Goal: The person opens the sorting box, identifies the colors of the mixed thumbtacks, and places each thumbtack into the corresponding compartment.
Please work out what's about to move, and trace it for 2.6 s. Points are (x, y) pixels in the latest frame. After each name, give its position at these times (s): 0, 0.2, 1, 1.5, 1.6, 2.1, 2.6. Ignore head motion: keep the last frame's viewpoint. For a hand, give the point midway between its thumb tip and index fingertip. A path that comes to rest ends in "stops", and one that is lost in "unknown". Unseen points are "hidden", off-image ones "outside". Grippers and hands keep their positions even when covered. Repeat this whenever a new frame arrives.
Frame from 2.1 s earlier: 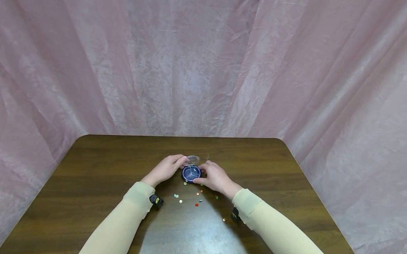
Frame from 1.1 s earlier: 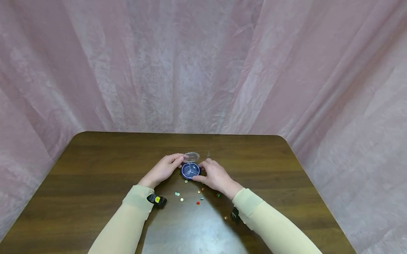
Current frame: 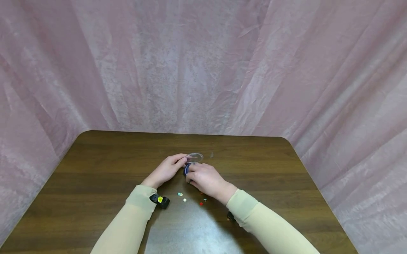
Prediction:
pale green thumbtack: (189, 183) (189, 183) (190, 185) (190, 184) (191, 181) (201, 166) (204, 166)
right hand: (188, 182) (188, 182) (191, 183) (190, 183) (190, 180) (199, 169) (201, 169)

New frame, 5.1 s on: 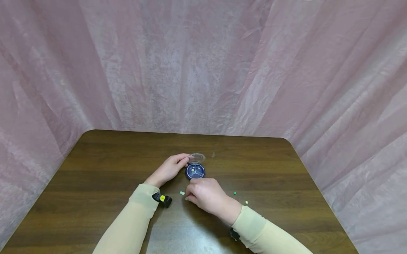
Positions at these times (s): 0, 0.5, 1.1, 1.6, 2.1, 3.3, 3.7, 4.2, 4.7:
pale green thumbtack: (186, 199) (186, 199) hidden hidden (187, 192) (208, 166) (199, 167) hidden hidden
right hand: (186, 196) (185, 198) (183, 197) (184, 197) (187, 190) (207, 167) (197, 168) (191, 169) (190, 169)

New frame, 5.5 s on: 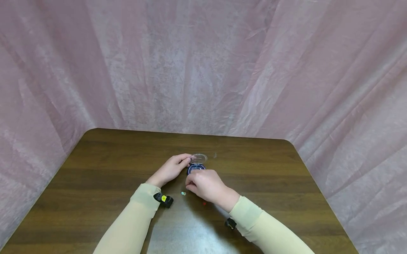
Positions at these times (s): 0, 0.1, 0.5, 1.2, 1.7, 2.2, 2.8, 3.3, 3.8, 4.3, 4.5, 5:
pale green thumbtack: (184, 194) (184, 194) (184, 194) hidden hidden (188, 191) hidden hidden hidden (189, 180) (194, 171) (208, 165)
right hand: (186, 185) (186, 187) (184, 192) (184, 192) (184, 193) (189, 191) (190, 190) (191, 189) (193, 188) (189, 181) (193, 173) (207, 168)

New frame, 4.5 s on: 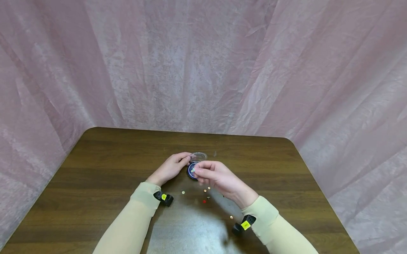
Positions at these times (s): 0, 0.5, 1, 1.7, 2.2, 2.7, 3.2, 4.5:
pale green thumbtack: (193, 170) (207, 164) (196, 168) hidden hidden hidden hidden hidden
right hand: (193, 172) (206, 167) (195, 169) (195, 167) (193, 170) (183, 189) (182, 192) (187, 185)

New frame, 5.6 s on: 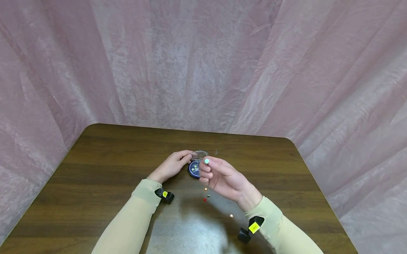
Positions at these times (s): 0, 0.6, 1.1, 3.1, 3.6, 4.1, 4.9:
mint green thumbtack: (207, 162) (201, 161) (196, 163) hidden hidden hidden hidden
right hand: (207, 164) (200, 164) (197, 163) (207, 194) (209, 195) stops

